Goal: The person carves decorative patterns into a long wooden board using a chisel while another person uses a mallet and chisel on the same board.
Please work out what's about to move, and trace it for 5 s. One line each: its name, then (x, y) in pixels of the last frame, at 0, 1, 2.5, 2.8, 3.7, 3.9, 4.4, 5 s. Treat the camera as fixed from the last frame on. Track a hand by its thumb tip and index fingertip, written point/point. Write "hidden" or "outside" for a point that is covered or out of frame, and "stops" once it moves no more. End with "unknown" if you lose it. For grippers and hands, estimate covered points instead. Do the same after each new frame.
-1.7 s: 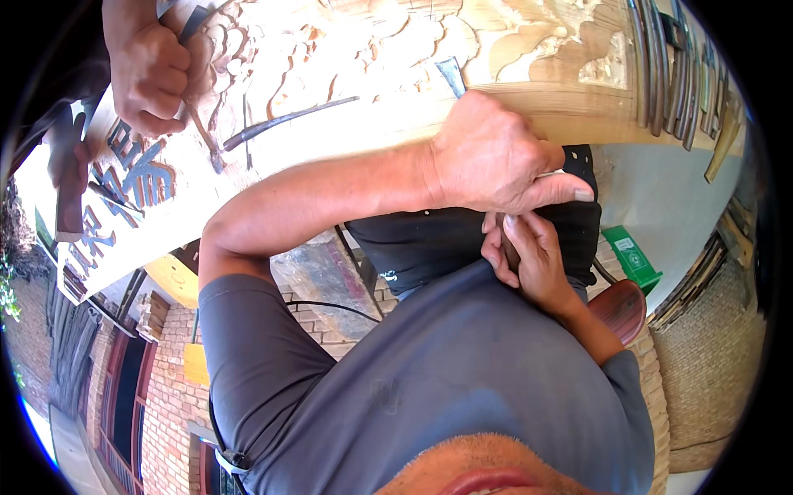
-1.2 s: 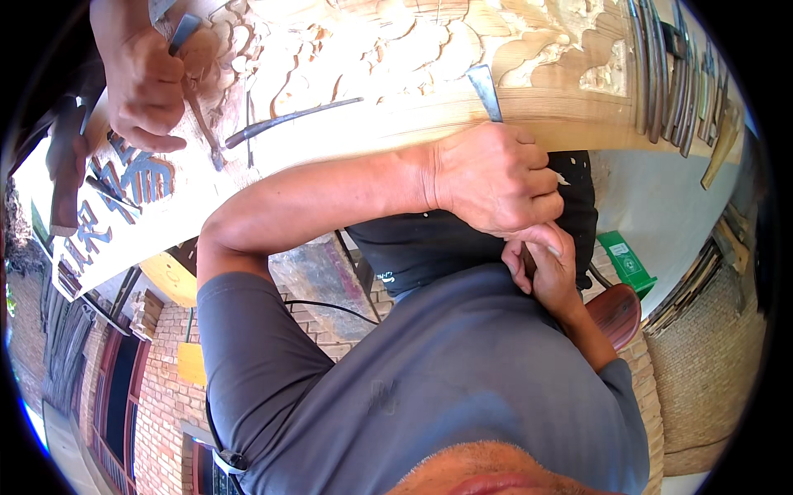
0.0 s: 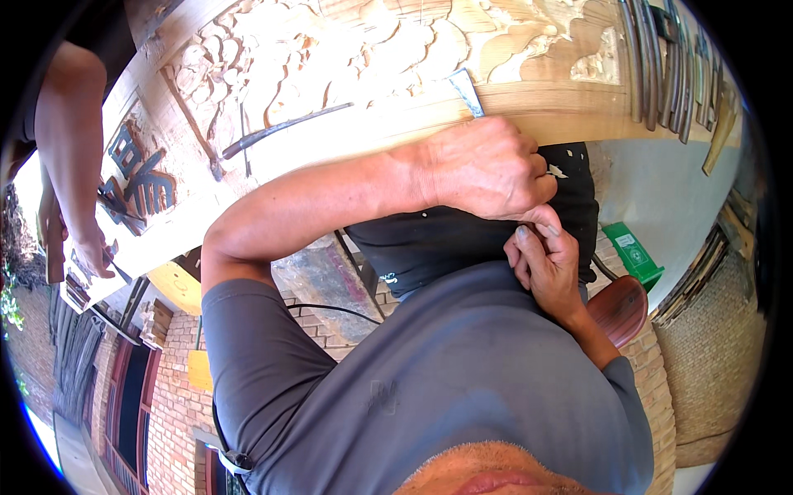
flat chisel with dark wooden handle: (470, 99) (467, 89) (463, 101) (461, 99) (452, 82) (453, 86) (491, 88) (471, 168)
left hand: (536, 220)/(515, 184) (540, 201)/(518, 176) (543, 229)/(516, 187) (542, 223)/(513, 184) (558, 208)/(515, 173) (557, 210)/(525, 172) (533, 179)/(550, 168) (492, 147)/(462, 112)
right hand: (519, 228)/(507, 216) (525, 214)/(509, 218) (523, 230)/(505, 226) (519, 228)/(505, 219) (513, 212)/(500, 222) (507, 208)/(499, 209) (523, 225)/(510, 245) (490, 234)/(483, 242)

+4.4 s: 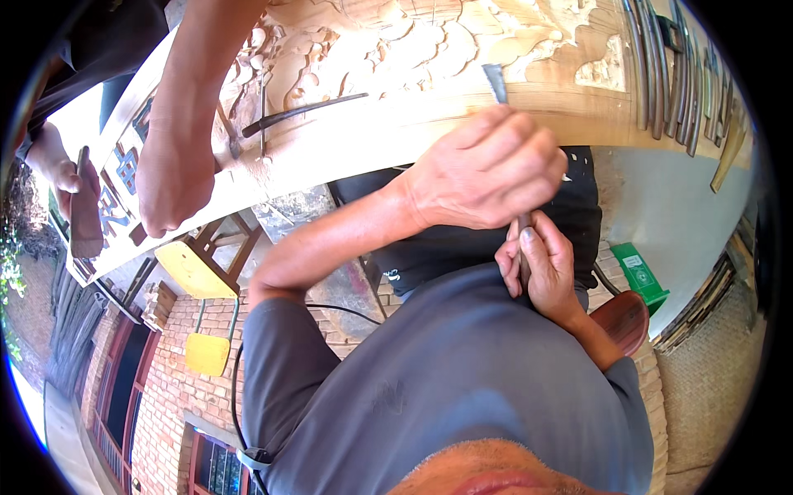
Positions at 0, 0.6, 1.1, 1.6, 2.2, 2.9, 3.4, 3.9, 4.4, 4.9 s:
flat chisel with dark wooden handle: (498, 89) (476, 164) (475, 183) (464, 184) (493, 133) (574, 104) (514, 76) (498, 78) stops
left hand: (535, 176)/(551, 165) (497, 145)/(470, 109) (490, 143)/(468, 108) (492, 148)/(460, 104) (514, 138)/(480, 80) (540, 130)/(500, 75) (610, 207)/(616, 140) (592, 206)/(569, 149) (599, 201)/(570, 147) (612, 187)/(573, 144)
right hand: (525, 224)/(512, 244) (492, 231)/(485, 239) (476, 233)/(477, 244) (457, 227)/(456, 235) (517, 195)/(512, 195) (604, 180)/(604, 149) (605, 182)/(607, 159) (589, 181)/(589, 157) (592, 175)/(592, 156) (593, 165)/(596, 158)

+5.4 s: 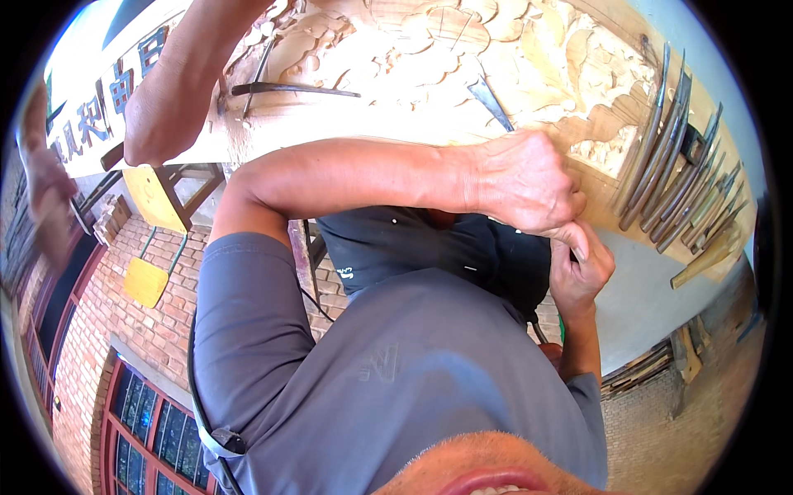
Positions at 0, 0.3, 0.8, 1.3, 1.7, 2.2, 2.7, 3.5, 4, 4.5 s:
flat chisel with dark wooden handle: (494, 109) (493, 108) (492, 101) (500, 110) (496, 99) (503, 95) (501, 91) (509, 110) (505, 105) (499, 95)
left hand: (569, 250)/(543, 198) (570, 249)/(544, 199) (579, 249)/(553, 195) (565, 254)/(544, 198) (581, 241)/(551, 187) (597, 231)/(568, 179) (603, 222)/(575, 169) (574, 254)/(563, 203) (569, 253)/(558, 202) (587, 243)/(559, 187)
right hand: (558, 222)/(563, 227) (558, 222)/(562, 226) (562, 222)/(568, 206) (563, 233)/(564, 226) (568, 223)/(571, 218) (583, 214)/(586, 201) (590, 202)/(592, 184) (571, 234)/(578, 212) (565, 228)/(571, 204) (572, 216)/(577, 193)

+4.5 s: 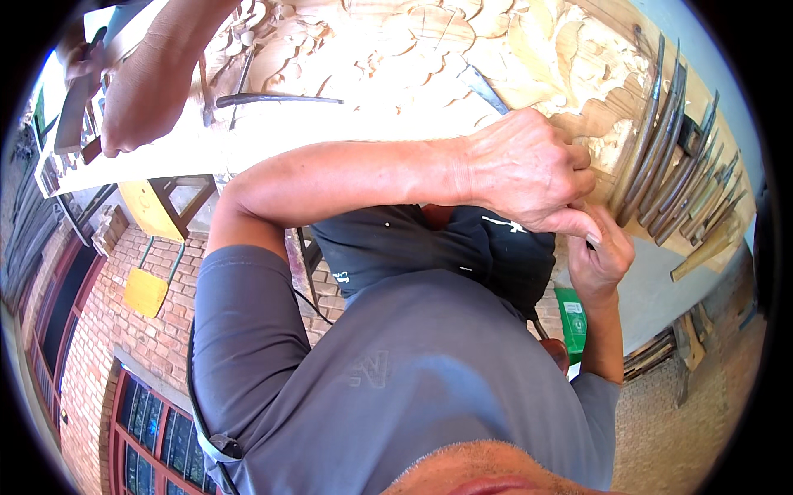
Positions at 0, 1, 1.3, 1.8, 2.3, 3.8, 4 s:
flat chisel with dark wooden handle: (487, 94) (490, 87) (491, 88) (494, 78) (499, 75) (481, 101) (492, 97)
left hand: (583, 243)/(552, 186) (598, 220)/(560, 170) (590, 232)/(572, 180) (604, 198)/(594, 155) (598, 165)/(631, 90) (601, 226)/(638, 163) (593, 217)/(631, 158)
right hand: (568, 214)/(570, 191) (575, 201)/(578, 193) (586, 212)/(585, 184) (621, 187)/(611, 155) (646, 132)/(625, 108) (619, 184)/(621, 175) (613, 186)/(618, 172)

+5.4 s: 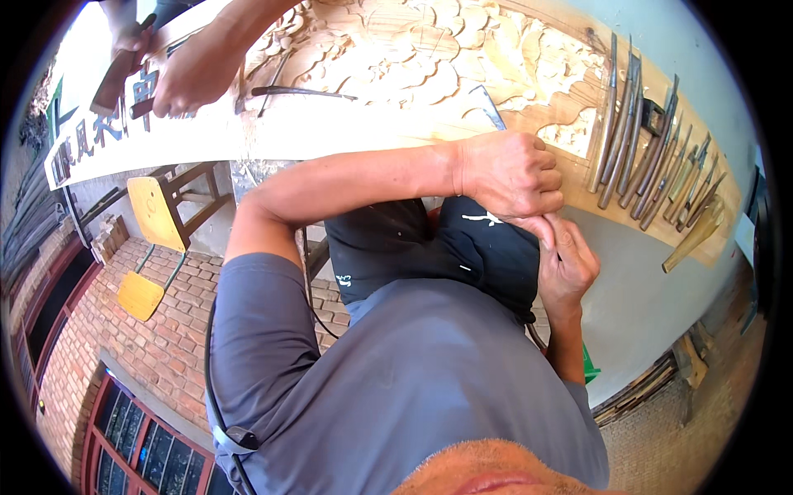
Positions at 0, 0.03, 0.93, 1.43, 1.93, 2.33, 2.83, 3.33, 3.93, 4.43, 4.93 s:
flat chisel with dark wooden handle: (493, 115) (487, 114) (478, 118) (477, 116) (475, 112) (475, 109) (472, 106) (470, 108) (476, 102) (488, 120) (470, 123)
left hand: (544, 244)/(529, 195) (540, 242)/(525, 193) (538, 239)/(515, 192) (543, 237)/(516, 186) (555, 223)/(520, 178) (556, 203)/(522, 172) (556, 197)/(523, 168) (561, 209)/(526, 170) (569, 206)/(533, 166) (556, 235)/(548, 188) (543, 239)/(517, 189)
right hand: (545, 223)/(547, 206) (541, 223)/(543, 206) (532, 229)/(535, 207) (535, 224)/(541, 213) (546, 209)/(550, 206) (546, 209)/(550, 197) (543, 202)/(546, 191) (544, 201)/(549, 193) (553, 194)/(556, 187) (553, 219)/(558, 198) (536, 225)/(541, 202)

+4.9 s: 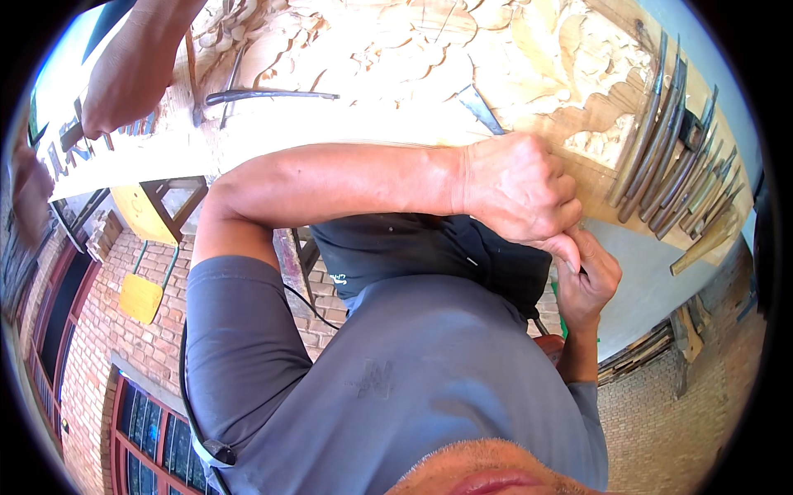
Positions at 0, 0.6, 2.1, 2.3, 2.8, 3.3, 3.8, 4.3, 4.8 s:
flat chisel with dark wooden handle: (484, 115) (487, 115) (626, 115) (616, 104) (586, 70) (694, 191) (706, 182) (708, 177) (634, 163)
left hand: (560, 262)/(538, 206) (563, 265)/(540, 208) (552, 248)/(553, 237) (547, 245)/(543, 234) (516, 177)/(520, 160) (435, 211)/(436, 206) (448, 215)/(436, 216) (465, 163)/(465, 140) (564, 244)/(576, 204)
right hand: (552, 239)/(561, 216) (550, 236)/(560, 220) (601, 190)/(610, 166) (587, 175)/(598, 156) (581, 147)/(585, 126) (672, 236)/(689, 220) (711, 231)/(717, 211) (720, 225)/(723, 202) (627, 253)/(652, 224)

